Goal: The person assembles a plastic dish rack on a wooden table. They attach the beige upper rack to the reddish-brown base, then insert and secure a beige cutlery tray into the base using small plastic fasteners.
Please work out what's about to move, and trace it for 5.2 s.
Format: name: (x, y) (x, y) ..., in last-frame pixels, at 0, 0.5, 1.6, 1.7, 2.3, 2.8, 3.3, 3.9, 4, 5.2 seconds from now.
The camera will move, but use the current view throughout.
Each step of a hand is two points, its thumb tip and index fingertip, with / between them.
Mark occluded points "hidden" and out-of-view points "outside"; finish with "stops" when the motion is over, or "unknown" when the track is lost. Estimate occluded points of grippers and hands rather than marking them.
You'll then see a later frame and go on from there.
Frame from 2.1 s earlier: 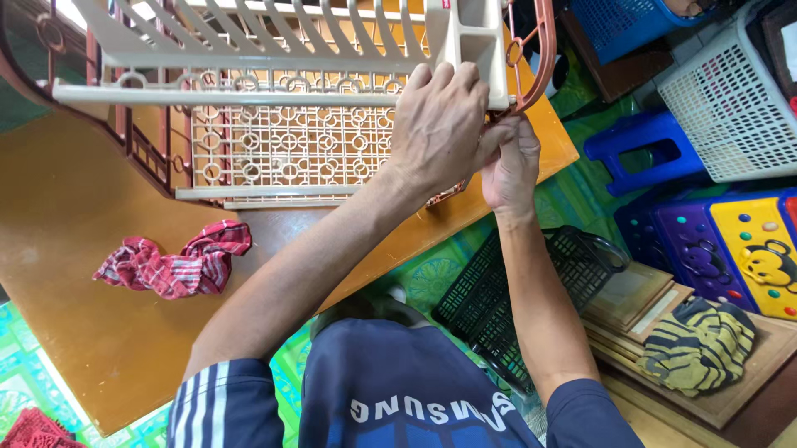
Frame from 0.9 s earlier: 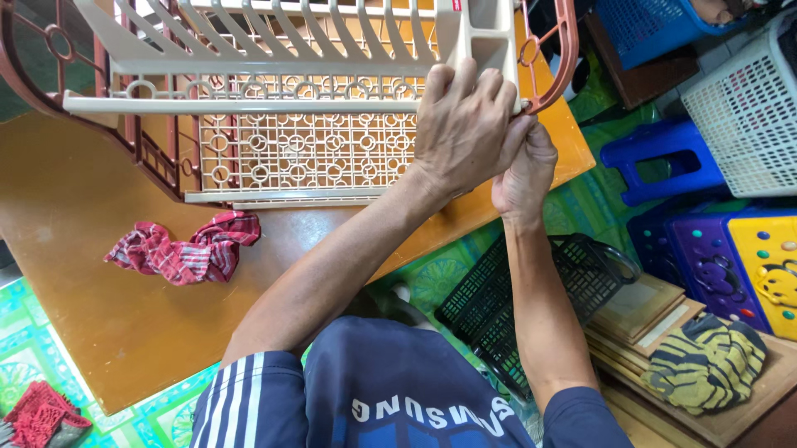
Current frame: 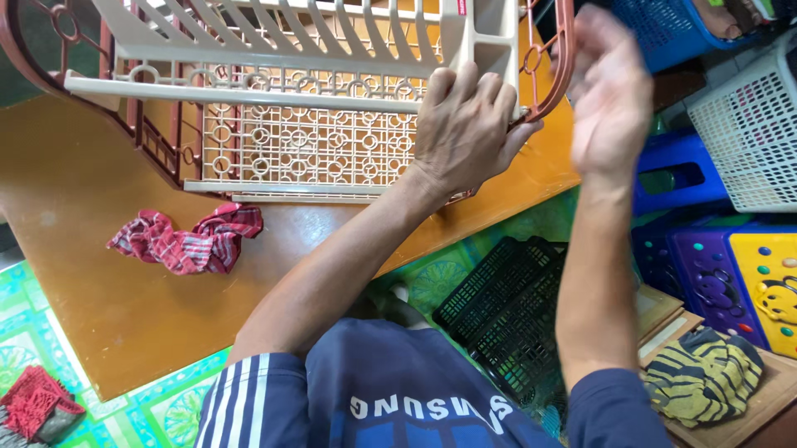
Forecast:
beige and reddish-brown plastic dish rack: (305, 85) (297, 84) (280, 93) (281, 92) (282, 92) (279, 95) (280, 95) (281, 100) stops
left hand: (538, 128)/(494, 107) (530, 119)/(493, 103) (522, 108)/(489, 88) (523, 108)/(487, 88) (510, 113)/(488, 89) (523, 112)/(488, 84) (514, 109)/(488, 82) (513, 104)/(487, 78) (515, 105)/(486, 79) (520, 109)/(485, 81)
right hand: (612, 61)/(585, 31) (543, 13)/outside outside outside outside outside outside outside outside outside

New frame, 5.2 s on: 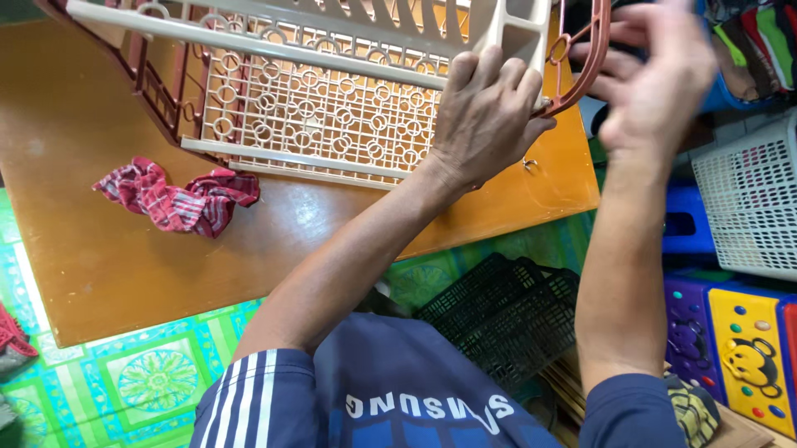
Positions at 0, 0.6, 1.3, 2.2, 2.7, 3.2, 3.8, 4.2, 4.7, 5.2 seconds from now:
beige and reddish-brown plastic dish rack: (318, 65) (331, 59) (321, 69) (322, 81) (328, 68) (328, 52) (334, 46) (323, 52) (316, 51) (310, 48)
left hand: (552, 125)/(526, 90) (535, 131)/(523, 98) (527, 121)/(524, 110) (433, 191)/(435, 180) (440, 197)/(431, 182) (487, 163)/(514, 131) (515, 105)/(511, 89) (535, 114)/(505, 87) (542, 114)/(500, 97) (522, 104)/(501, 90)
right hand: (673, 20)/(639, 26) (666, 47)/(607, 31) (532, 132)/(543, 114) (499, 115)/(483, 96) (533, 122)/(501, 109) (522, 134)/(544, 107) (526, 111)/(529, 94) (521, 114)/(515, 104) (520, 116)/(508, 108) (516, 116)/(515, 101)

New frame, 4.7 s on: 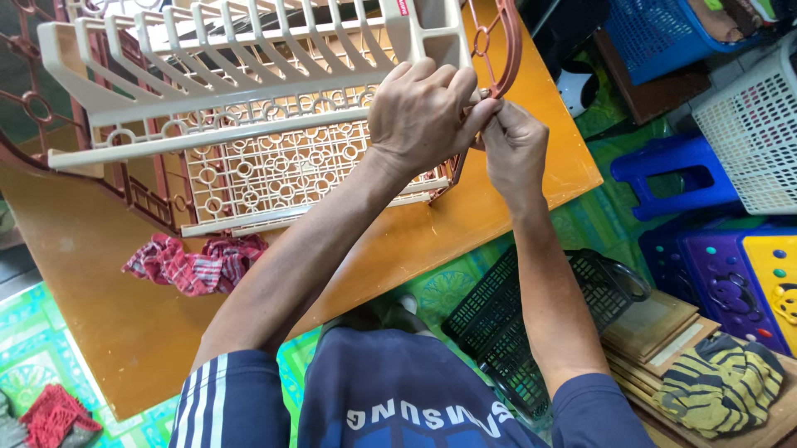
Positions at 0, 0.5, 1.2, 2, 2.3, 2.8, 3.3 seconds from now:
beige and reddish-brown plastic dish rack: (276, 105) (271, 103) (274, 98) (299, 73) (324, 67) (315, 66) (297, 58)
left hand: (499, 100)/(455, 94) (477, 96)/(452, 89) (472, 94)/(457, 89) outside/(74, 58) (55, 67)/(99, 48) (59, 49)/(63, 33) (78, 36)/(70, 23)
right hand: (481, 105)/(469, 101) (478, 107)/(474, 93) (476, 113)/(475, 98) (486, 87)/(504, 69) (502, 91)/(525, 71) (495, 101)/(517, 86) (511, 101)/(540, 71)

